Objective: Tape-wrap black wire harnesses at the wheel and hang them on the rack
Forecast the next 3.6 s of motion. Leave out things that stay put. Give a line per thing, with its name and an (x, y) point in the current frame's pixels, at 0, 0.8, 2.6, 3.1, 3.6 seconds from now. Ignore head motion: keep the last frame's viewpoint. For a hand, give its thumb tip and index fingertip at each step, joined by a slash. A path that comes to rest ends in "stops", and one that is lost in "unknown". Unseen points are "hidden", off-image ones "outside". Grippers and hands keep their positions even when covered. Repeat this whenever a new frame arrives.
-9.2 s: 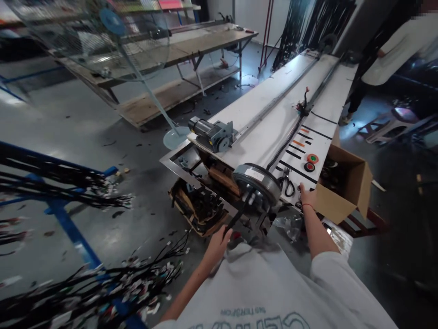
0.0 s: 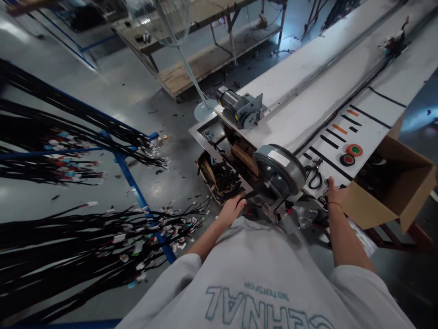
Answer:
black wire harness with connectors: (309, 140) (312, 135) (323, 125) (332, 121) (327, 127)
left hand: (244, 200)/(245, 205) (243, 215)/(240, 215) (258, 190)/(257, 199) (264, 189)/(263, 193) (273, 182)/(267, 187)

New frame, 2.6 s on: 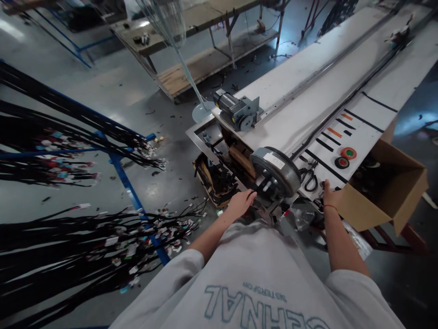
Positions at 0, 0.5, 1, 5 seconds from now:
black wire harness with connectors: (318, 129) (326, 125) (321, 131) (254, 177)
left hand: (255, 192)/(253, 201) (260, 191)/(259, 195) (269, 184)/(263, 189) (259, 182)/(259, 188)

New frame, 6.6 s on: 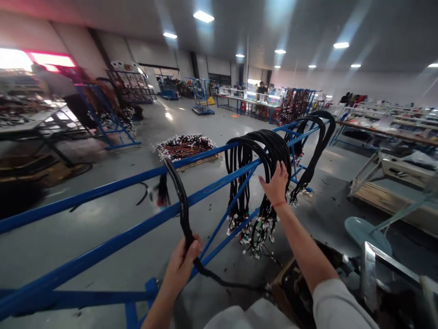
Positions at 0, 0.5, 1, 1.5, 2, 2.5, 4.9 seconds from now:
black wire harness with connectors: (189, 239) (198, 227) (176, 226) stops
black wire harness with connectors: (268, 174) (246, 185) (255, 204) (224, 173) (231, 176) (238, 179) (226, 240)
left hand: (198, 240)/(197, 241) (207, 235)/(203, 231) (249, 194)/(247, 182) (226, 182)/(228, 164) unknown
right hand: (265, 179)/(271, 166) (244, 205)/(237, 205) (247, 236)/(243, 235) (254, 142)/(258, 149) (260, 137)/(261, 134) (230, 181)/(239, 188) (276, 327)/(270, 317)

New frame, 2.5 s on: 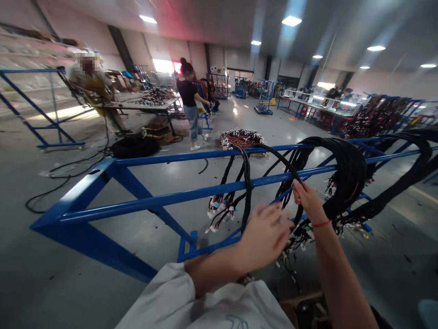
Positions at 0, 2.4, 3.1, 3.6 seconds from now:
black wire harness with connectors: (297, 180) (271, 230) outside hidden
left hand: (284, 227)/(291, 222) (269, 186)/(279, 196) unknown
right hand: (290, 179)/(294, 189) outside unknown

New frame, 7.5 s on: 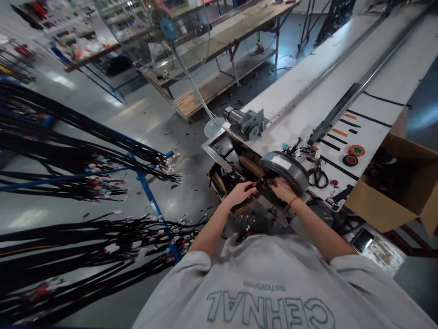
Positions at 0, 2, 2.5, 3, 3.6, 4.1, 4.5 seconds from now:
black wire harness with connectors: (260, 186) hidden hidden (267, 185) (257, 198) (246, 210) (265, 190)
gray metal sliding clamp: (337, 111) (337, 111) (298, 153) (315, 138) stops
right hand: (270, 186)/(271, 186) (313, 122)/(320, 124) (305, 135)/(307, 144) (342, 145)/(338, 141) (351, 159)/(354, 153) (344, 177)/(359, 179) (335, 180)/(350, 188)

